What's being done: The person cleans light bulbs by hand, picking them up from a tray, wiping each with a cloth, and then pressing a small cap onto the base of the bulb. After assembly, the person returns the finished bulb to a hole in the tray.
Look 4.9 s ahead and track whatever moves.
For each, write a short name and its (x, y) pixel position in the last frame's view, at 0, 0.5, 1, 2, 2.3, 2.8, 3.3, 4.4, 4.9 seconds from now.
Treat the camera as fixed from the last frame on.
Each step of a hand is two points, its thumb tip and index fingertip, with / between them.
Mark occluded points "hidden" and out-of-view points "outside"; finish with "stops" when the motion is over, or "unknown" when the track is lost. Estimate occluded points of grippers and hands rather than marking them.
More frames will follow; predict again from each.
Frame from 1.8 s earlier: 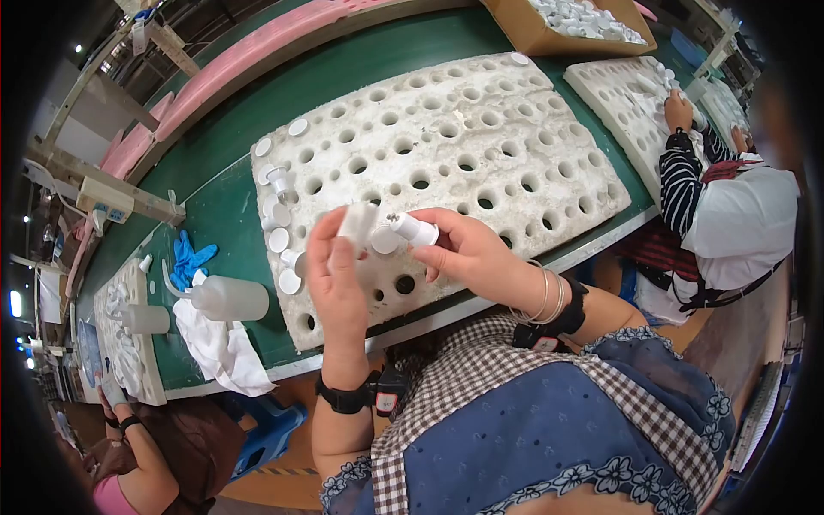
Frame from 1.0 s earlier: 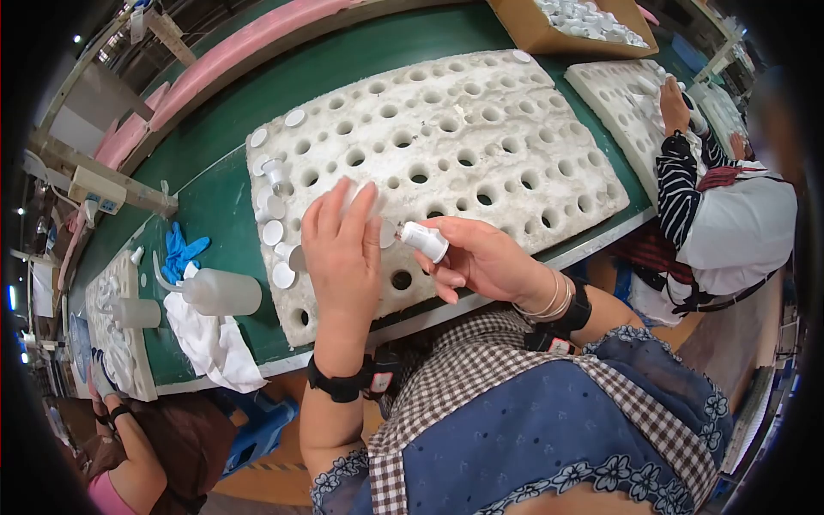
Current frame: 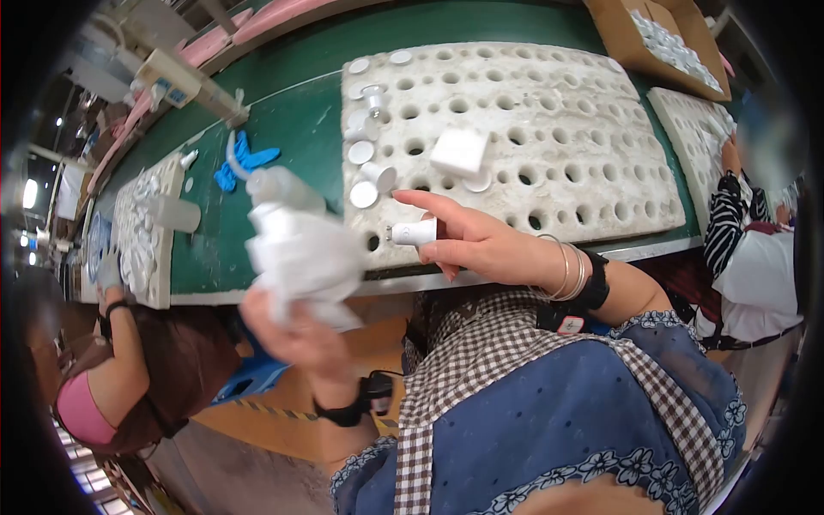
white sponge block: (458, 152) (458, 152) (458, 152) (458, 152) (458, 152) (466, 156) (453, 158) (489, 192) (459, 185)
white cloth: (306, 261) (348, 249) (394, 229) (223, 236) stops
small white light bulb: (415, 233) (397, 253) hidden hidden hidden hidden hidden hidden hidden
small white light bulb: (375, 100) (375, 100) (375, 100) (375, 100) (375, 100) (394, 75) (521, 206) (511, 203) (532, 183)
left hand: (294, 297)/(282, 274) (298, 235)/(323, 207) (403, 265)/(400, 242) (327, 253)/(325, 241) (463, 211)/(463, 178) (479, 203)/(464, 186) (456, 175)/(451, 132) (490, 215)/(503, 184) (459, 205)/(456, 161)
right hand: (428, 251)/(399, 205) (407, 235)/(390, 260) (419, 231)/(407, 260) (559, 59)/(540, 56) (413, 84)/(409, 72) (392, 90)/(387, 70) (518, 229)/(512, 195) (494, 226)/(506, 211) (531, 180)/(516, 160)

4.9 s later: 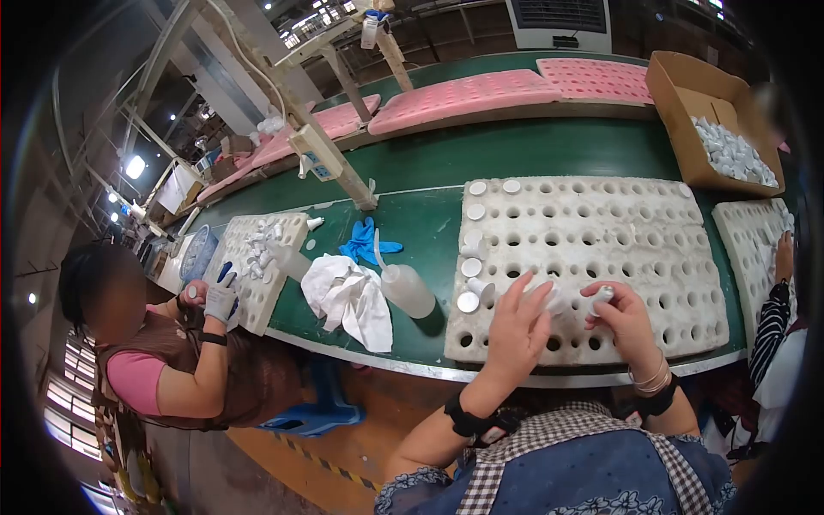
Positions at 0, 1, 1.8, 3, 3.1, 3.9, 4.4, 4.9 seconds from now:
white sponge block: (547, 300) (541, 296) (537, 311) (533, 303) (527, 294) (548, 279) stops
white cloth: (346, 299) (346, 299) (346, 299) (346, 299) (346, 299) (346, 299) (355, 292) (412, 349)
small white light bulb: (599, 301) (579, 318) (580, 317) (577, 315) (577, 311) (583, 316) (569, 318) (477, 342)
left hand: (545, 315)/(547, 283) (544, 316)/(555, 296) (560, 319)/(556, 297) (555, 307)/(549, 294) (544, 298)/(540, 285) (554, 292)/(561, 274) (374, 305)/(350, 295) (428, 354)/(422, 343)
right hand: (598, 299)/(589, 283) (574, 331)/(582, 284) (578, 327)/(586, 275) (580, 318)/(568, 292) (583, 316)/(569, 294) (595, 312)/(577, 291) (581, 306)/(548, 301) (485, 338)/(469, 320)

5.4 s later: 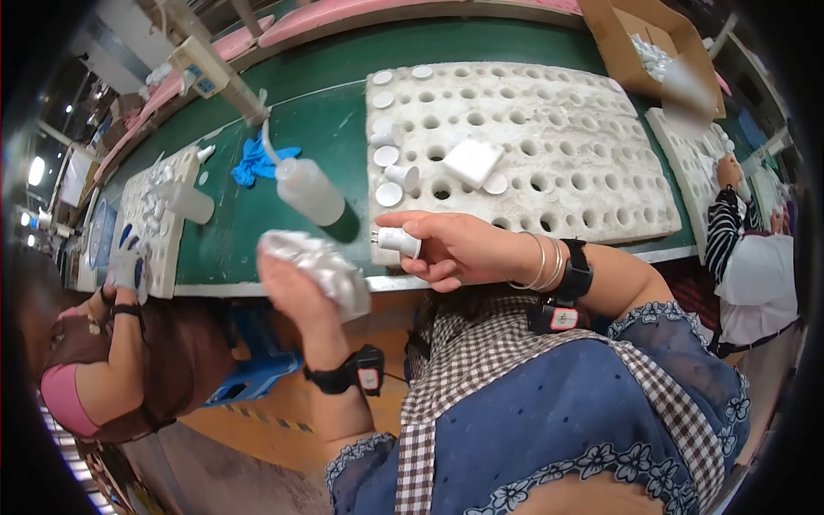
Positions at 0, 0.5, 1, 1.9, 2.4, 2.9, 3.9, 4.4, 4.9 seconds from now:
white sponge block: (472, 161) (472, 161) (472, 161) (457, 205) (442, 212) (510, 198) (501, 197) (501, 198) (496, 191)
white cloth: (319, 268) (258, 248) stops
small white light bulb: (398, 242) (599, 100) hidden hidden hidden hidden hidden hidden hidden
small white light bulb: (494, 183) (494, 183) (494, 183) (500, 192) (558, 198) (517, 213) (514, 208) (519, 208) (548, 171)
left hand: (265, 249)/(283, 238) (227, 228)/(211, 215) (446, 239)/(442, 225) (472, 219)/(472, 184) (463, 226)/(460, 195) (532, 210)/(542, 183) (519, 207)/(529, 177) (521, 210)/(530, 179) (514, 205)/(516, 174)
right hand: (408, 226)/(377, 222) (611, 92)/(591, 102) (610, 47)/(594, 46) (524, 203)/(514, 166) (569, 198)/(563, 168) (539, 217)/(527, 188) (539, 209)/(524, 181) (535, 209)/(525, 176) (566, 161)/(555, 145)

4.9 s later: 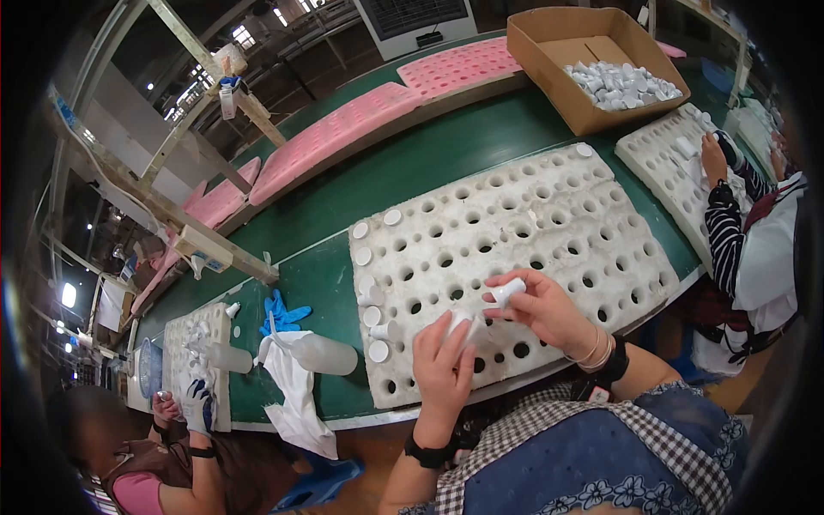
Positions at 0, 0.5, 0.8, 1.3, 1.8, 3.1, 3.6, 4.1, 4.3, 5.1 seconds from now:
white sponge block: (462, 327) (477, 310) (445, 312) (467, 313) (457, 324) (437, 314) stops
white cloth: (295, 394) (295, 394) (295, 394) (295, 394) (295, 394) (295, 394) (284, 368) (423, 350) (401, 348) (410, 348)
small white light bulb: (507, 292) (499, 314) (491, 311) (500, 316) (487, 317) (485, 315) (471, 334) (441, 363) (429, 374) (430, 371)
left hand: (469, 345)/(464, 322) (484, 335)/(490, 311) (447, 329)/(446, 305) (479, 334)/(490, 308) (480, 326)/(468, 312) (382, 359)/(379, 349) (306, 375)/(286, 374) (429, 365)/(416, 364) (416, 351)/(408, 355) (410, 351)/(415, 346)
right hand: (504, 300)/(494, 285) (492, 330)/(483, 291) (493, 323)/(487, 282) (505, 309)/(483, 282) (493, 316)/(478, 293) (495, 301)/(468, 307) (477, 342)/(461, 326) (437, 359)/(427, 374) (432, 357)/(421, 375) (429, 381)/(416, 354)

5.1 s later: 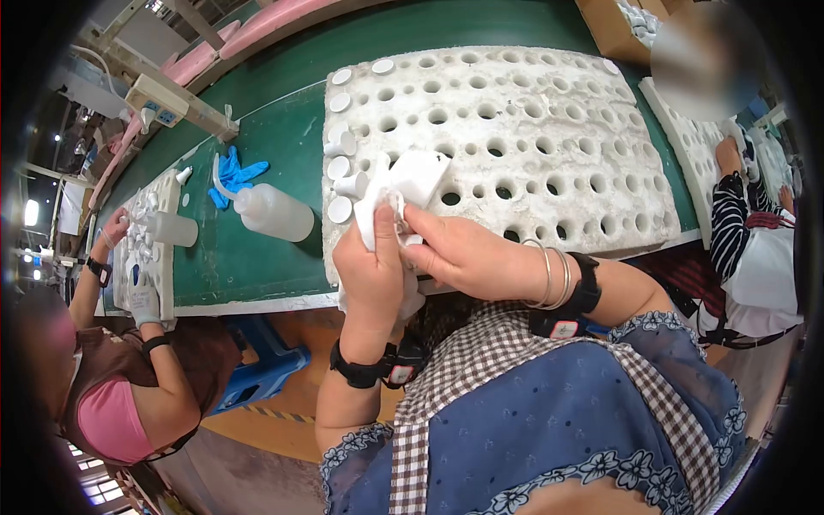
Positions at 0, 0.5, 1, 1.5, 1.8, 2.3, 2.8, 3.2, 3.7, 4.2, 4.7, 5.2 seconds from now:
white sponge block: (420, 174) (420, 174) (420, 174) (420, 174) (429, 186) (433, 182) (437, 178) (438, 173) (518, 198) (483, 184) (460, 176) (516, 166)
white cloth: (380, 212) (136, 271) (221, 252) stops
small white light bulb: (409, 237) (446, 196) (614, 62) hidden hidden hidden hidden hidden hidden hidden hidden hidden
small white light bulb: (340, 102) (340, 102) (340, 102) (340, 102) (340, 102) (345, 98) (469, 100) (546, 181) (524, 198) (501, 213) (507, 209) (522, 183)
left hand: (384, 207)/(389, 207) (89, 277)/(100, 253) (166, 322)/(175, 307) (370, 252)/(367, 235) (448, 225)/(440, 189) (448, 234)/(433, 196) (453, 224)/(443, 189) (449, 203)/(442, 169) (513, 235)/(536, 200) (484, 201)/(495, 172) (464, 204)/(469, 176) (224, 267)/(192, 266)
right hand: (404, 252)/(390, 215) (457, 174)/(417, 183) (625, 51)/(610, 70) (489, 83)/(472, 93) (368, 120)/(356, 102) (347, 115)/(335, 96) (469, 88)/(443, 84) (557, 180)/(532, 157) (524, 212)/(511, 189) (516, 226)/(507, 208) (517, 223)/(505, 198) (519, 205)/(505, 179)

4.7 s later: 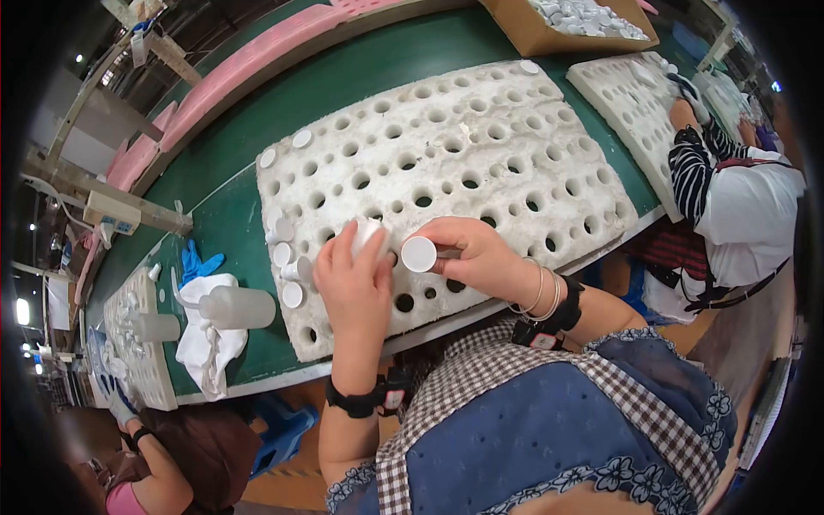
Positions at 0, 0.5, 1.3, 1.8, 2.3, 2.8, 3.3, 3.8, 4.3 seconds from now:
white sponge block: (369, 238) (413, 217) stops
white cloth: (207, 337) (207, 337) (379, 274) (361, 267) (370, 266) (376, 256) (351, 281) (316, 320) (203, 324)
small white light bulb: (418, 254) (429, 226) (419, 266) (412, 294) (422, 265) (411, 278) (401, 292) (413, 285) (433, 250)
left hand: (382, 259)/(379, 235) (210, 350)/(185, 354) (431, 308)/(414, 291) (351, 272)/(337, 263) (403, 288)/(381, 274) (423, 291)/(400, 272) (338, 283)/(319, 270) (260, 347)/(260, 329) (192, 373)/(177, 364)
right hand: (425, 266)/(409, 248) (426, 249)/(409, 229) (414, 317)/(400, 296) (422, 305)/(404, 286) (420, 289)/(396, 251) (415, 311)/(408, 280) (412, 308)/(387, 247) (419, 265)/(386, 248) (448, 233)/(407, 237)

